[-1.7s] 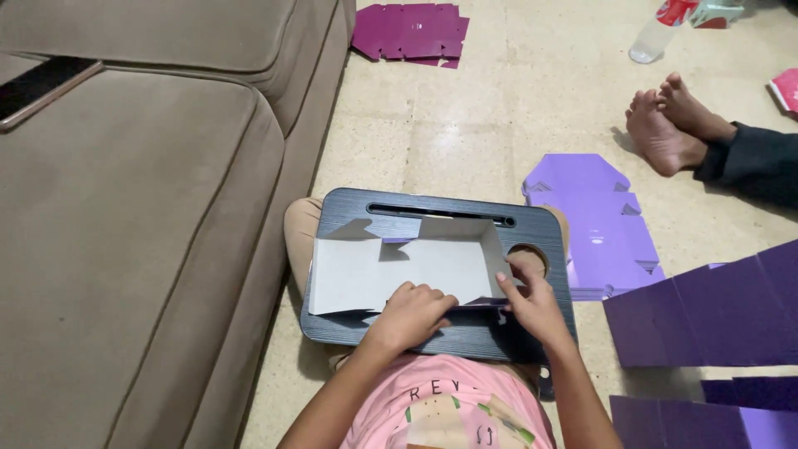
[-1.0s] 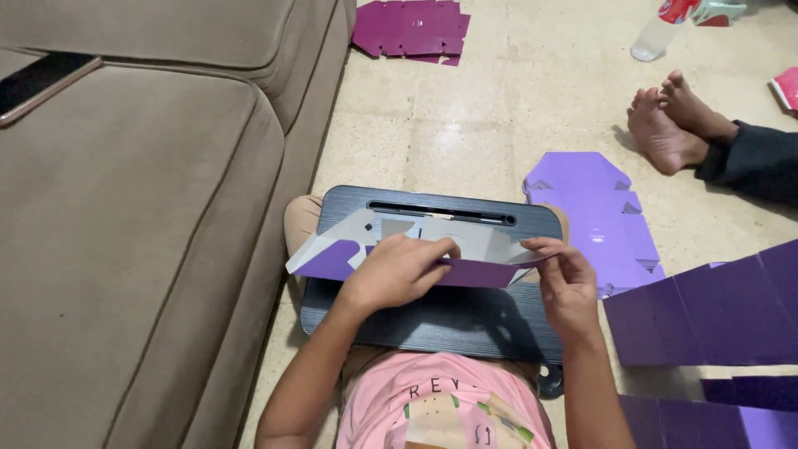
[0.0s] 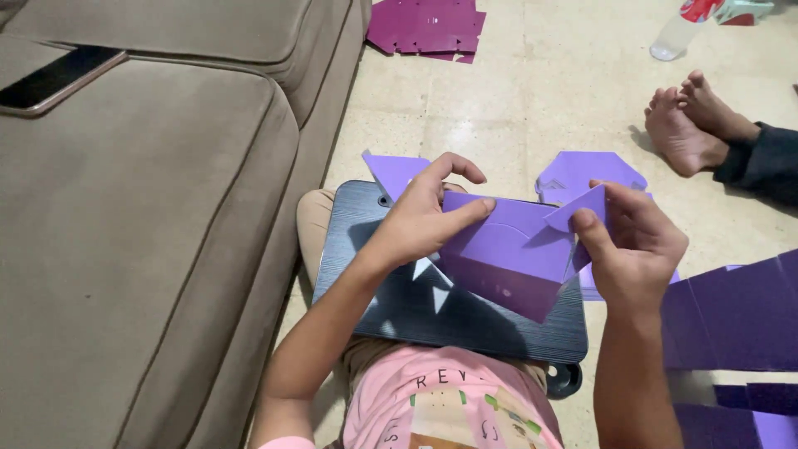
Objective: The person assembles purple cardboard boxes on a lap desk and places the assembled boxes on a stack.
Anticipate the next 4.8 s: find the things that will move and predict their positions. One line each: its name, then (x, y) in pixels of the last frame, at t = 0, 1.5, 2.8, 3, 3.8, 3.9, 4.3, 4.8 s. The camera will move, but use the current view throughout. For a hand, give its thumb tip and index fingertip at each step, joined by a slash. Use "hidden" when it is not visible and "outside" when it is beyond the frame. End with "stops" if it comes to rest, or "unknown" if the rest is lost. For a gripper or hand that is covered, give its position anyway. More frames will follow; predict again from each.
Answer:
purple cardboard box: (493, 247) (456, 270) (499, 244) (491, 242) (505, 251) (505, 252) (496, 235) (504, 239)
left hand: (489, 205)/(480, 186) (490, 267)/(492, 226) (478, 273)/(487, 242) (455, 259)/(485, 249) (462, 263)/(433, 304) (462, 258)/(437, 297) (470, 251)/(471, 274) (486, 261)/(496, 245)
right hand: (580, 211)/(600, 184) (504, 279)/(484, 274) (511, 286)/(518, 282) (495, 322)/(494, 308) (603, 298)/(598, 307) (613, 289)/(602, 251) (561, 280)/(566, 298) (543, 285)/(538, 297)

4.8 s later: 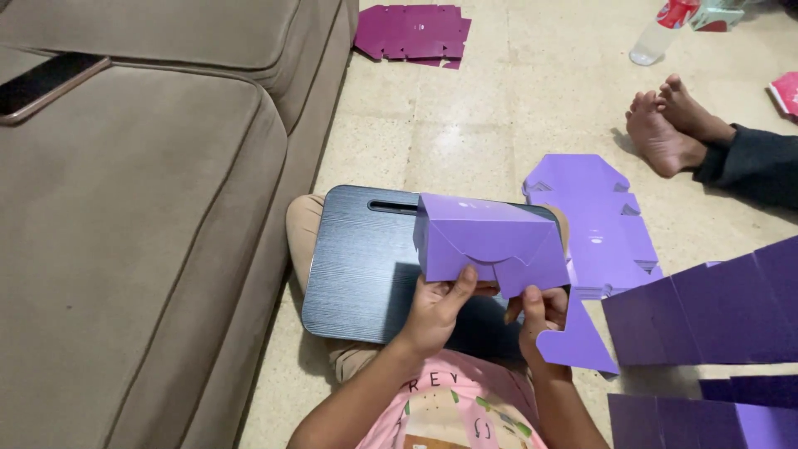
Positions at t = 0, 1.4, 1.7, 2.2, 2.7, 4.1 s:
purple cardboard box: (491, 246) (493, 252) (504, 255) (553, 260) (547, 272) (485, 216)
left hand: (474, 268)/(483, 252) (490, 280)/(495, 265) (513, 298)/(531, 286) (478, 339)/(468, 236) (496, 352)/(472, 262) (432, 234)/(407, 233)
right hand: (531, 289)/(527, 302) (509, 283)/(516, 303) (523, 280)/(519, 291) (600, 262)/(587, 285) (596, 257)/(588, 293) (492, 269)/(489, 252)

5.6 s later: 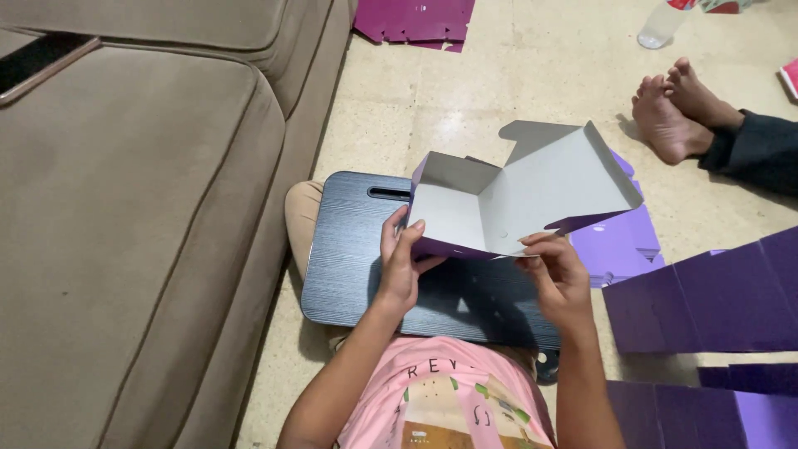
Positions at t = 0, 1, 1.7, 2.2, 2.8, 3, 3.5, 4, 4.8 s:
purple cardboard box: (493, 206) (502, 206) (507, 205) (498, 204) (476, 203) (475, 204) (471, 222) (476, 234) (470, 247)
left hand: (421, 221)/(406, 209) (445, 226)/(417, 211) (450, 230)/(422, 214) (458, 233)/(423, 215) (453, 237)/(408, 219) (420, 242)/(394, 222) (426, 233)/(402, 196) (441, 221)/(432, 198) (433, 229)/(427, 210)
right hand: (532, 254)/(526, 250) (511, 246)/(523, 238) (506, 248)/(517, 241) (483, 257)/(486, 246) (473, 265)/(471, 247) (482, 258)/(477, 249) (514, 241)/(518, 257) (526, 234)/(528, 222) (526, 249)/(529, 233)

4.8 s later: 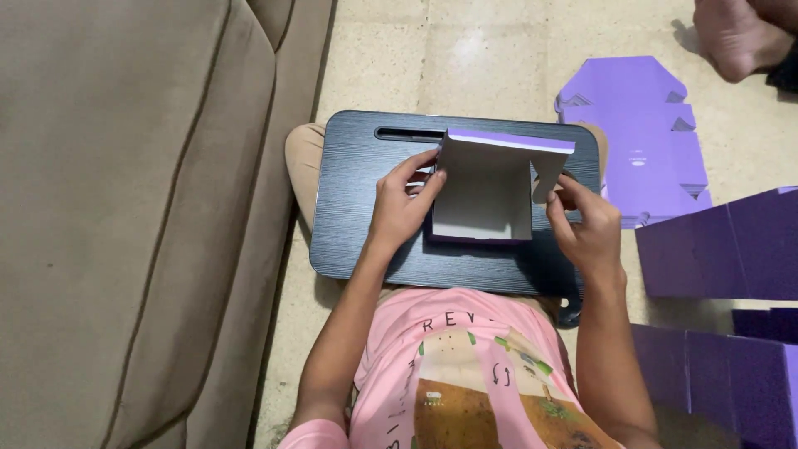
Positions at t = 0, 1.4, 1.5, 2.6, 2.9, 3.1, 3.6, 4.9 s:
left hand: (443, 175)/(437, 153) (452, 200)/(443, 154) (453, 202)/(446, 156) (457, 202)/(446, 153) (456, 203)/(446, 153) (457, 203)/(446, 154) (457, 203)/(446, 153) (455, 245)/(458, 183)
right hand: (551, 193)/(555, 175) (543, 204)/(546, 195) (545, 203)/(548, 195) (565, 195)/(564, 184) (564, 195)/(565, 185) (562, 196)/(562, 186) (563, 196)/(563, 186) (572, 209)/(558, 190)

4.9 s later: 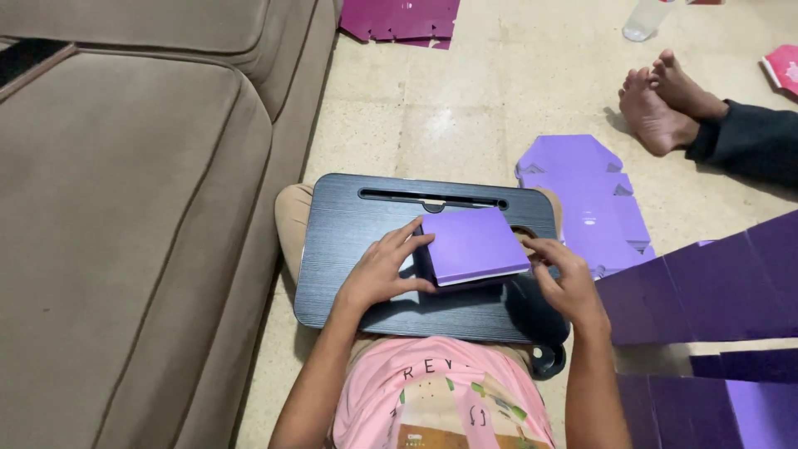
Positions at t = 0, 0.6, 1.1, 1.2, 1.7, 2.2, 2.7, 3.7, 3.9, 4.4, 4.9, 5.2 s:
purple cardboard box: (471, 247) (467, 245) (464, 245) (463, 245) (465, 245) (467, 247) (465, 248) (449, 249) (464, 264) (646, 436) outside outside
left hand: (434, 293)/(435, 238) (446, 289)/(455, 272) (447, 289)/(456, 273) (449, 289)/(457, 272) (452, 292)/(458, 272) (460, 298)/(462, 273) (457, 295)/(462, 281) (424, 270)/(415, 235) (440, 280)/(435, 244) (598, 423)/(609, 366) (507, 305)/(499, 273) (480, 298)/(469, 267)
right hand: (535, 261)/(522, 243) (506, 279)/(505, 253) (503, 279)/(501, 256) (504, 278)/(501, 255) (504, 278)/(503, 253) (513, 273)/(507, 251) (515, 267)/(506, 249) (478, 300)/(464, 213) (492, 349)/(447, 244) outside/(615, 388) outside outside

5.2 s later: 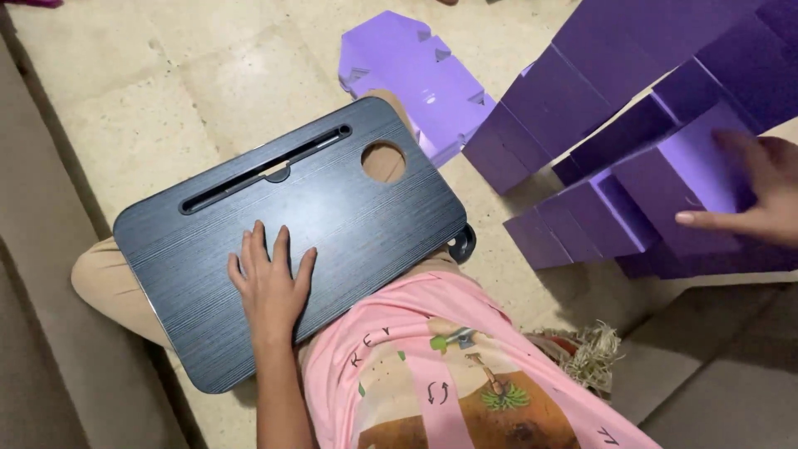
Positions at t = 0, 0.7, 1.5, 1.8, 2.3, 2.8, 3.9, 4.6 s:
purple cardboard box: (690, 185) (670, 182) (672, 183) (671, 184) (665, 185) (667, 190) (630, 199) (630, 199)
flat purple box blank with grey underside: (419, 85) (419, 85) (419, 85) (419, 85) (419, 85) (419, 85) (419, 85) (373, 90)
right hand: (686, 221)/(717, 134) (667, 217)/(691, 141) (668, 220)/(691, 141) (669, 223)/(693, 142) (670, 225)/(689, 141) (673, 230)/(699, 137) (414, 148)/(424, 124) (413, 137)/(414, 136)

